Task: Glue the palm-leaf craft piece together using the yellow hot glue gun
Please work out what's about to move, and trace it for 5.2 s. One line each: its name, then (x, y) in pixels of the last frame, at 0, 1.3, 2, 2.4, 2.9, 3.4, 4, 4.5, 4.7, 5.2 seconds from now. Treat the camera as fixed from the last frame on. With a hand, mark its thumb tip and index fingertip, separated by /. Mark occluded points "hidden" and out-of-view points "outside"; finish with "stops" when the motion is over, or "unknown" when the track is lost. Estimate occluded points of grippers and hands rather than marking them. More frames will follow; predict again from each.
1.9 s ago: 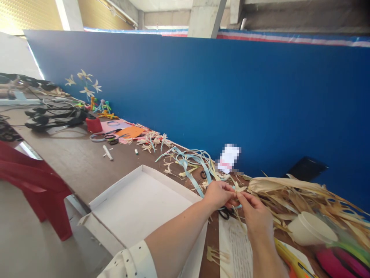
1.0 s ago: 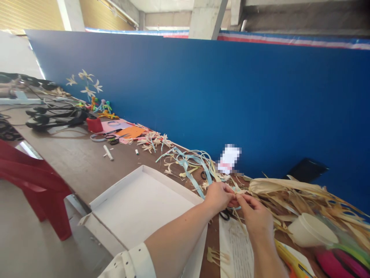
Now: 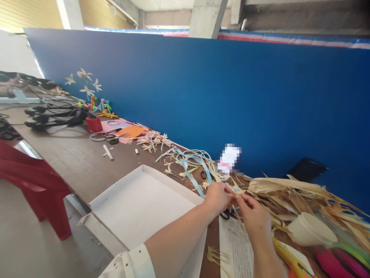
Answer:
left hand: (235, 197)/(233, 197) (236, 196)/(233, 191) (238, 197)/(236, 192) (241, 195)/(241, 193) (241, 196)/(243, 197) (238, 196)/(241, 199) (239, 199)/(243, 201) (243, 200)/(245, 198) (243, 200)/(245, 198) (241, 198)/(243, 197)

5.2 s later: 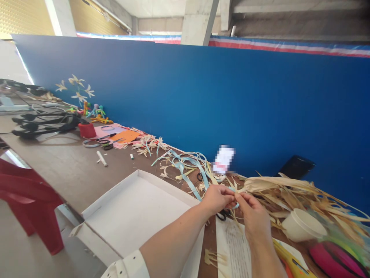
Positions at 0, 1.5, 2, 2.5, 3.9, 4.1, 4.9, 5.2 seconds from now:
yellow hot glue gun: (293, 263) (293, 263) (293, 263) (293, 263) (293, 263) (293, 263) (293, 263) (297, 271)
left hand: (236, 198)/(238, 197) (232, 191)/(234, 191) (234, 189)/(232, 190) (232, 190)/(232, 190) (231, 190)/(232, 191) (228, 189)/(229, 189) (232, 193)/(231, 193) (237, 196)/(234, 196)
right hand: (237, 193)/(237, 194) (235, 193)/(236, 192) (232, 194)/(232, 194) (231, 194)/(231, 194) (231, 195)/(232, 195) (233, 193)/(236, 191) (327, 277)/(324, 276) outside

